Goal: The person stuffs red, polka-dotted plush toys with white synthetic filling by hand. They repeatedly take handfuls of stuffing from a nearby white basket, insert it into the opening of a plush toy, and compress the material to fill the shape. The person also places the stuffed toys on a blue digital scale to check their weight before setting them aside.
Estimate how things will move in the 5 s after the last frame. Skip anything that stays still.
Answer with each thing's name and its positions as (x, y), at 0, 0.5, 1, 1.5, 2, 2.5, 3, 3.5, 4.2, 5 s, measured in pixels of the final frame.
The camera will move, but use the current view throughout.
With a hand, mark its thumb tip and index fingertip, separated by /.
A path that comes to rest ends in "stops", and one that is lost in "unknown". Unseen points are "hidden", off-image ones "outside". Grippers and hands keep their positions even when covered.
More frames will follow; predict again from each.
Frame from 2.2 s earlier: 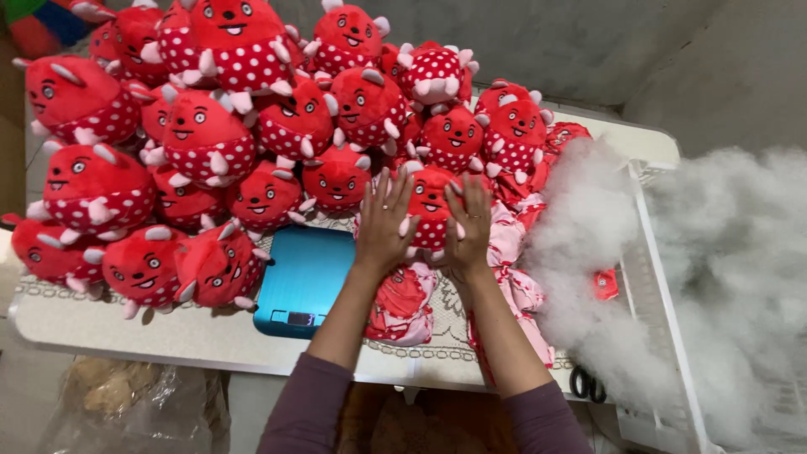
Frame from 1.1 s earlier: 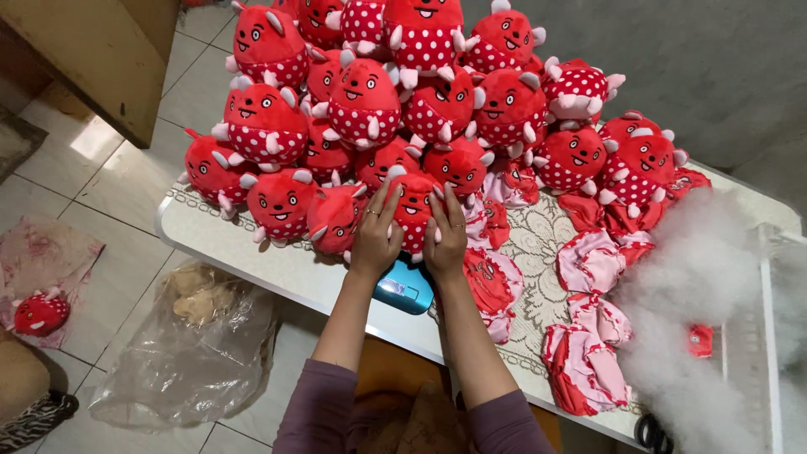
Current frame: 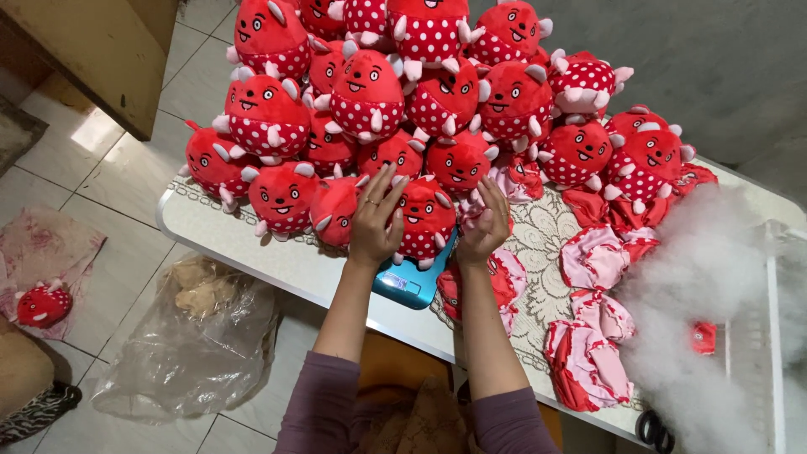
red polka-dot plush toy: (424, 219) (424, 219) (424, 219) (423, 218) (469, 212) (547, 222) (555, 223) (547, 218) stops
left hand: (398, 207)/(408, 178) (400, 208)/(410, 179) (401, 207)/(410, 182) (400, 205)/(408, 185) (446, 200)/(450, 174) (526, 212)/(531, 184) (539, 227)/(535, 185) (517, 232)/(524, 235) (537, 243)/(545, 225) (601, 270)/(604, 265)
right hand: (490, 213)/(478, 184) (476, 205)/(467, 183) (458, 202)/(454, 190) (441, 199)/(442, 192) (499, 195)/(500, 190) (578, 212)/(580, 207) (578, 214)/(579, 208) (555, 238)/(558, 240) (605, 276)/(636, 252) (606, 277)/(646, 246)

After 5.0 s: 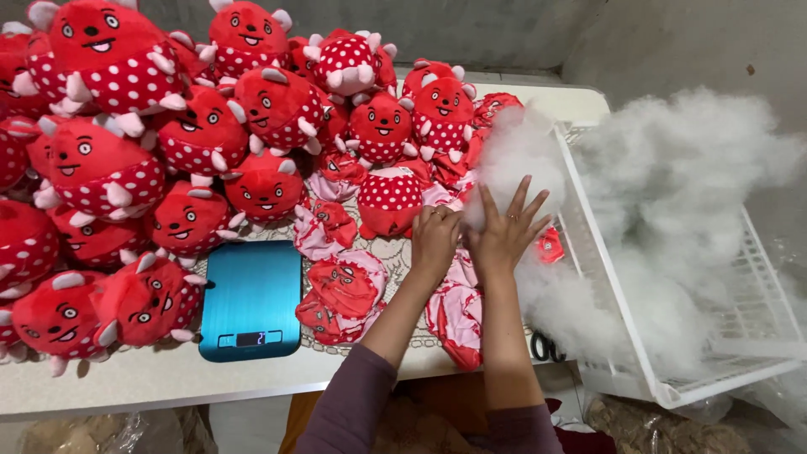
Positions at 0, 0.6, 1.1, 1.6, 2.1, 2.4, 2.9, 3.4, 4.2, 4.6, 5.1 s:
small tuft of white stuffing: hidden hidden hidden (455, 219) (429, 214) (421, 217) (429, 216) (421, 216) (402, 217) (418, 221) hidden
left hand: (461, 223)/(463, 217) (459, 221)/(460, 216) (466, 219)/(473, 192) (443, 227)/(442, 225) (424, 222)/(421, 212) (414, 221)/(416, 203) (393, 229)/(396, 188) (396, 223)/(387, 189) (387, 204)/(387, 175) (396, 207)/(394, 181) (393, 209)/(389, 183)
right hand: (467, 228)/(482, 187) (462, 223)/(456, 186) (467, 207)/(468, 190) (464, 208)/(459, 200) (486, 212)/(492, 195) (421, 226)/(421, 195) (437, 223)/(428, 208) (415, 222)/(427, 201) (403, 222)/(405, 214) (408, 211)/(414, 208) (406, 188)/(409, 175)

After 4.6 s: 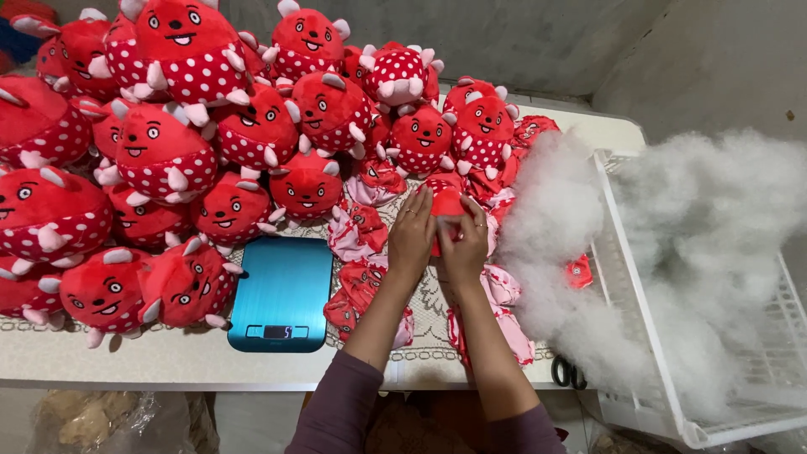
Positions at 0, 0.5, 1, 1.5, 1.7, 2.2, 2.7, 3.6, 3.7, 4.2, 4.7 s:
left hand: (431, 216)/(432, 191) (427, 218)/(426, 192) (426, 212)/(421, 181) (422, 216)/(419, 187) (426, 212)/(421, 188) (436, 221)/(437, 191) (433, 217)/(444, 190) (439, 239)/(441, 206) (435, 242)/(429, 198) (412, 242)/(427, 201) (413, 244)/(420, 202)
right hand: (441, 222)/(447, 219) (441, 199)/(447, 186) (436, 215)/(434, 202) (427, 214)/(431, 197) (437, 221)/(429, 205) (449, 223)/(451, 191) (448, 227)/(457, 200) (435, 238)/(439, 189) (438, 233)/(435, 190) (436, 234)/(432, 190) (427, 223)/(417, 187)

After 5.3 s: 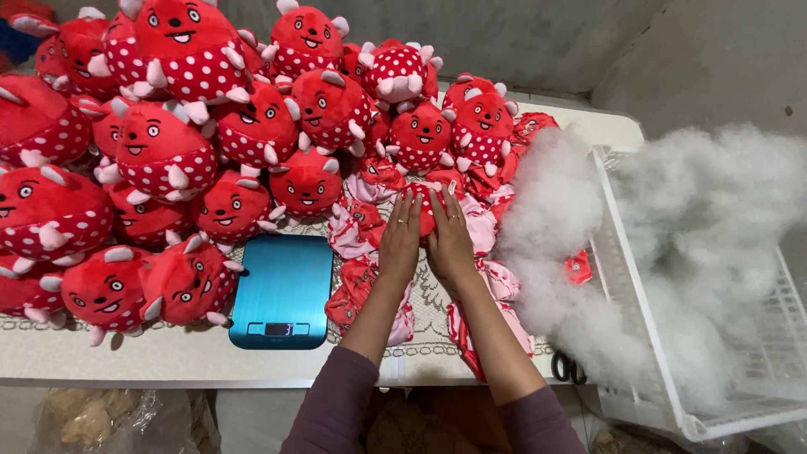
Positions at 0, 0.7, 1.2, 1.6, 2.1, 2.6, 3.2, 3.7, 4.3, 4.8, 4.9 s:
left hand: (410, 233)/(419, 196) (422, 240)/(425, 197) (424, 234)/(432, 206) (409, 228)/(423, 217) (421, 234)/(430, 216) (413, 234)/(428, 220) (423, 233)/(437, 215) (411, 231)/(431, 210) (408, 231)/(426, 203) (405, 230)/(420, 210) (407, 231)/(418, 204)
right hand: (432, 231)/(428, 190) (432, 233)/(433, 193) (439, 228)/(435, 211) (436, 223)/(440, 206) (429, 227)/(441, 207) (439, 230)/(439, 215) (437, 229)/(440, 220) (429, 245)/(444, 221) (438, 226)/(443, 221) (437, 226)/(453, 208) (439, 225)/(449, 210)

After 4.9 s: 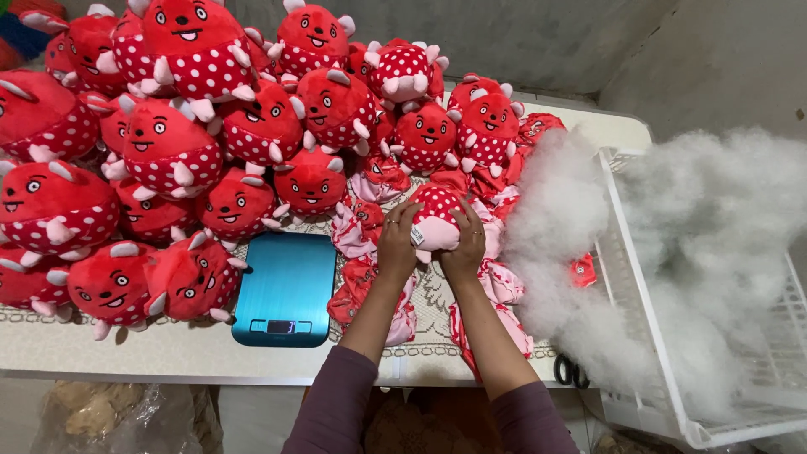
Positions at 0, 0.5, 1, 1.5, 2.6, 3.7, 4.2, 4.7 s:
left hand: (410, 231)/(421, 204) (420, 235)/(426, 212) (417, 236)/(428, 209) (426, 235)/(429, 206) (431, 242)/(438, 218) (430, 231)/(437, 214) (425, 226)/(427, 211) (423, 228)/(425, 208)

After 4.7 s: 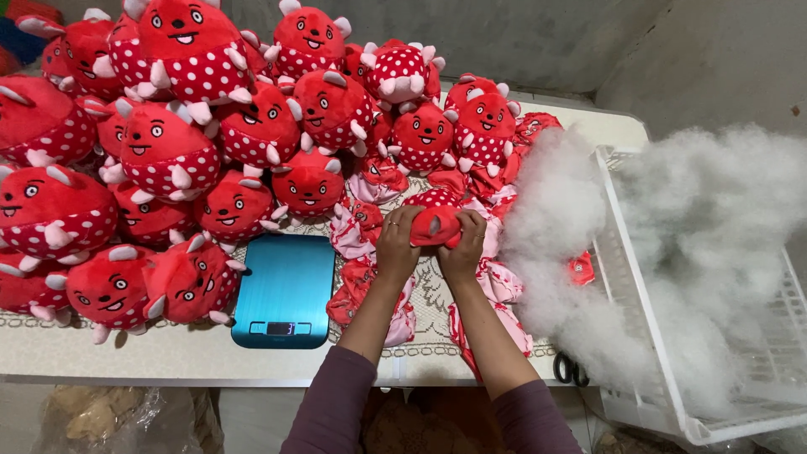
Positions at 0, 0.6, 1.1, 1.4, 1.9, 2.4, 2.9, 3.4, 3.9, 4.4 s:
left hand: (421, 228)/(423, 208) (429, 227)/(422, 198) (430, 232)/(433, 211) (424, 230)/(430, 210) (425, 227)/(429, 198) (436, 237)/(438, 203) (502, 248)/(515, 213) (507, 234)/(509, 231) (507, 220)/(510, 208) (498, 228)/(498, 222)
right hand: (442, 228)/(457, 213) (442, 228)/(441, 221) (442, 229)/(441, 224) (432, 228)/(439, 209) (429, 232)/(435, 205) (440, 240)/(441, 206) (521, 234)/(519, 229) (520, 227)/(525, 216) (510, 223)/(512, 213) (519, 219)/(521, 217)

